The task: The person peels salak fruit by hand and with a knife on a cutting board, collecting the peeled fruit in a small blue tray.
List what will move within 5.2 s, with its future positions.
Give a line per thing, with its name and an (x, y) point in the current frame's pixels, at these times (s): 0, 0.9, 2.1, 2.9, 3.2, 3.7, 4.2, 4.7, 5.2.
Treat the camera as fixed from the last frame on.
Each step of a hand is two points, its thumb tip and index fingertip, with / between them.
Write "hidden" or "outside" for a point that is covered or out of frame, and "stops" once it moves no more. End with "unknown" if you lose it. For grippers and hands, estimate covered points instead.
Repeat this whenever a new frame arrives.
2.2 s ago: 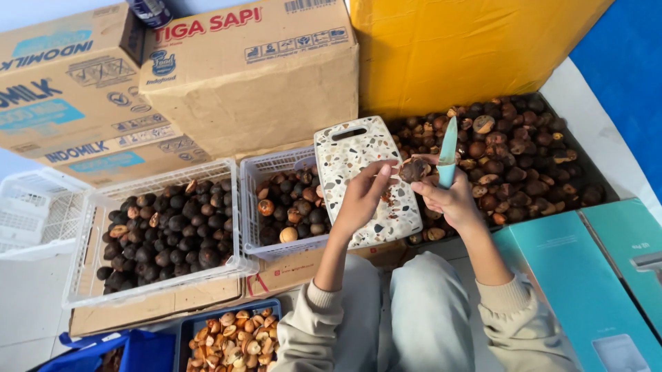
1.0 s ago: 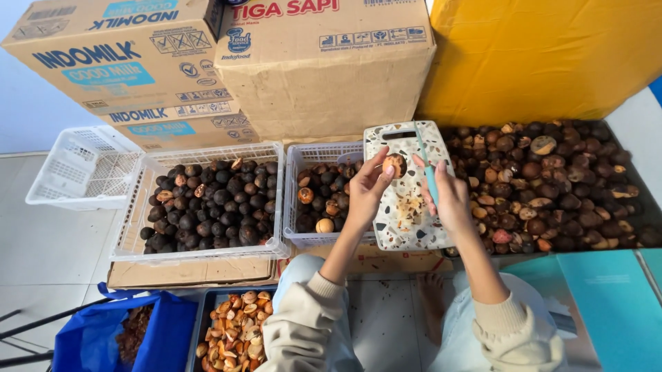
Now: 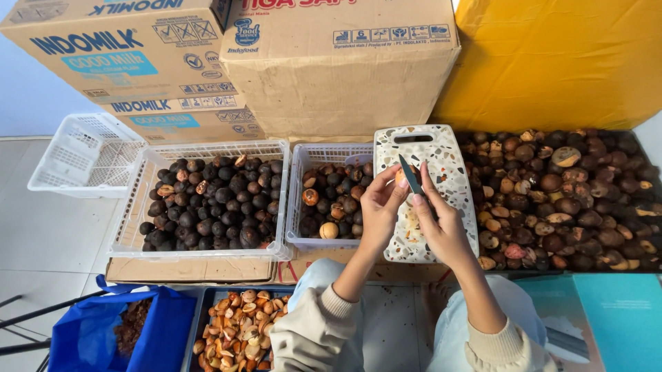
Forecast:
round brown and orange salak fruit: (407, 178) (424, 186) (416, 182) stops
small teal paring knife: (418, 192) (458, 211) (437, 205) (434, 203) (430, 203) (431, 197) (425, 205) (427, 202) (436, 194)
left hand: (406, 180)/(401, 164) (419, 188)/(417, 169) (409, 181)/(410, 168) (421, 188)/(413, 165) (423, 191)/(413, 167) (420, 188)/(411, 168) stops
right hand: (418, 201)/(421, 169) (454, 204)/(447, 185) (437, 207)/(441, 172) (437, 213)/(438, 182) (432, 214)/(437, 182) (432, 206)/(433, 181) (427, 212)/(430, 181) (427, 211)/(430, 181) (437, 206)/(438, 180)

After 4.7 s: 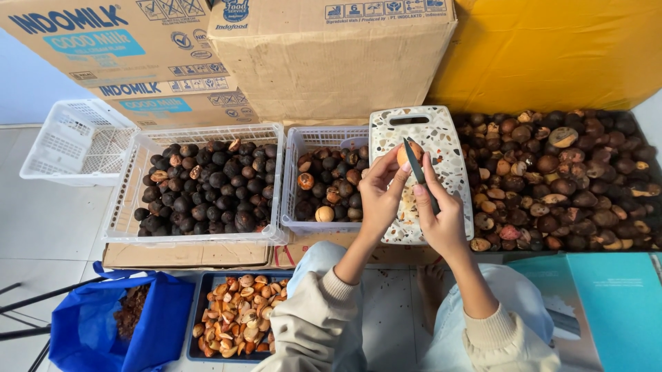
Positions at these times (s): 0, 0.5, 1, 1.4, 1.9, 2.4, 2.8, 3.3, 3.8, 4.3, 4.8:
small teal paring knife: (421, 179) (430, 171) (426, 182) (422, 181) (436, 173) (422, 181) (423, 173) (420, 180) (421, 174) (421, 179) (430, 184)
right hand: (421, 188)/(424, 157) (430, 183)/(431, 157) (426, 191)/(430, 157) (426, 191)/(428, 161) (432, 184)/(434, 154) (424, 189)/(428, 161) (426, 182)/(427, 159) (422, 189)/(427, 157) (423, 185)/(427, 159) (422, 188)/(430, 155) (436, 176)/(418, 172)

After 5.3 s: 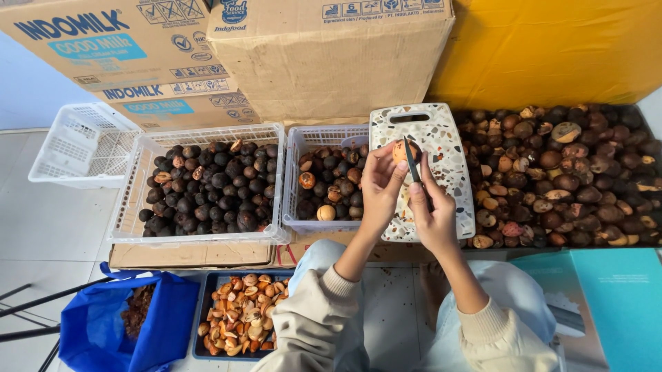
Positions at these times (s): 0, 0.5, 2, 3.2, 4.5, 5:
small teal paring knife: (416, 178) (429, 172) (417, 179) (419, 178) (418, 179) (430, 173)
right hand: (416, 187)/(423, 157) (431, 177)/(431, 154) (418, 189)/(423, 159) (417, 186)/(421, 156) (419, 189)/(421, 157) (430, 175)/(427, 151)

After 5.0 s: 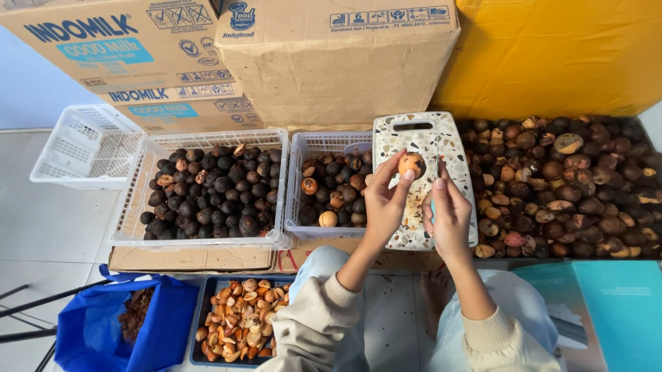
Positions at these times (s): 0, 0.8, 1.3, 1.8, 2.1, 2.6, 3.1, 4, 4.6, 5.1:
round brown and orange salak fruit: (412, 166) (414, 168) (421, 170) (417, 166) (411, 162) (426, 166) (428, 168) stops
small teal paring knife: (437, 181) (424, 178) (429, 187) (440, 175) (445, 174) (435, 192) (439, 188) (440, 195) (444, 197) (447, 188)
left hand: (410, 170)/(402, 147) (414, 172)/(404, 148) (419, 176)/(411, 151) (412, 170)/(406, 148) (405, 166)/(400, 141) (424, 172)/(419, 151) (427, 171)/(421, 153) (426, 173)/(427, 156) stops
right hand: (437, 183)/(435, 159) (426, 186)/(425, 162) (429, 194)/(436, 162) (441, 180)/(437, 163) (445, 183)/(448, 159) (438, 200)/(446, 169) (440, 195)/(446, 168) (444, 204)/(451, 172) (444, 202)/(451, 169) (446, 197)/(452, 170)

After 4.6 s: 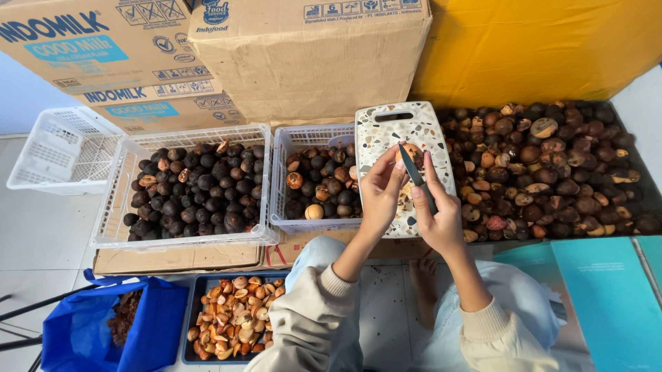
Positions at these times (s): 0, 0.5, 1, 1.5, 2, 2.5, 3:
small teal paring knife: (419, 182) (422, 174) (416, 178) (415, 174) (430, 174) (419, 181) (416, 182)
right hand: (419, 187)/(424, 154) (421, 182)/(425, 155) (416, 186)/(420, 154) (415, 182)/(420, 154) (431, 176)/(418, 162) (416, 186)/(423, 150) (414, 187)/(424, 149)

